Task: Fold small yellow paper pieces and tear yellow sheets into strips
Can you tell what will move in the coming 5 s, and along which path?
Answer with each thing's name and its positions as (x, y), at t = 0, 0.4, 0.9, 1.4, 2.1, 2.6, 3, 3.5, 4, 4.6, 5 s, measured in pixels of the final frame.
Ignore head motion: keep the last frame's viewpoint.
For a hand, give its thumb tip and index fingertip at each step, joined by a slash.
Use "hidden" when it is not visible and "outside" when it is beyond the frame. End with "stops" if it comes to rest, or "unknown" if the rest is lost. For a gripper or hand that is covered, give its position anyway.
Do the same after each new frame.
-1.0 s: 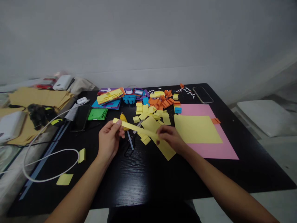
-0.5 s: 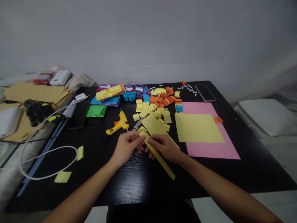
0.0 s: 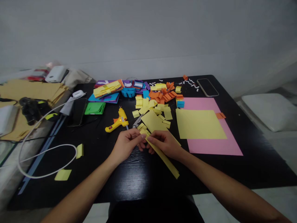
long folded yellow paper strip: (161, 155) (164, 161) (164, 163) (167, 161) (167, 161) (168, 161) (166, 162) (163, 155) (164, 155) (152, 157) (149, 161)
left hand: (149, 135)/(146, 139) (153, 140)/(150, 144) (152, 141)/(148, 146) (147, 141)/(149, 138) (146, 141)/(149, 138) (145, 140)/(150, 138) (146, 137)/(145, 141) (142, 134)/(141, 139) (145, 135)/(143, 138) (141, 154)/(140, 158) (132, 165)/(136, 164)
right hand: (147, 137)/(147, 142) (149, 136)/(150, 138) (148, 137)/(149, 140) (148, 138)/(149, 141) (148, 137)/(148, 141) (148, 137)/(149, 141) (148, 136)/(150, 139) (147, 137)/(146, 143) (145, 139)/(145, 147) (149, 156)/(150, 159) (157, 163)/(151, 164)

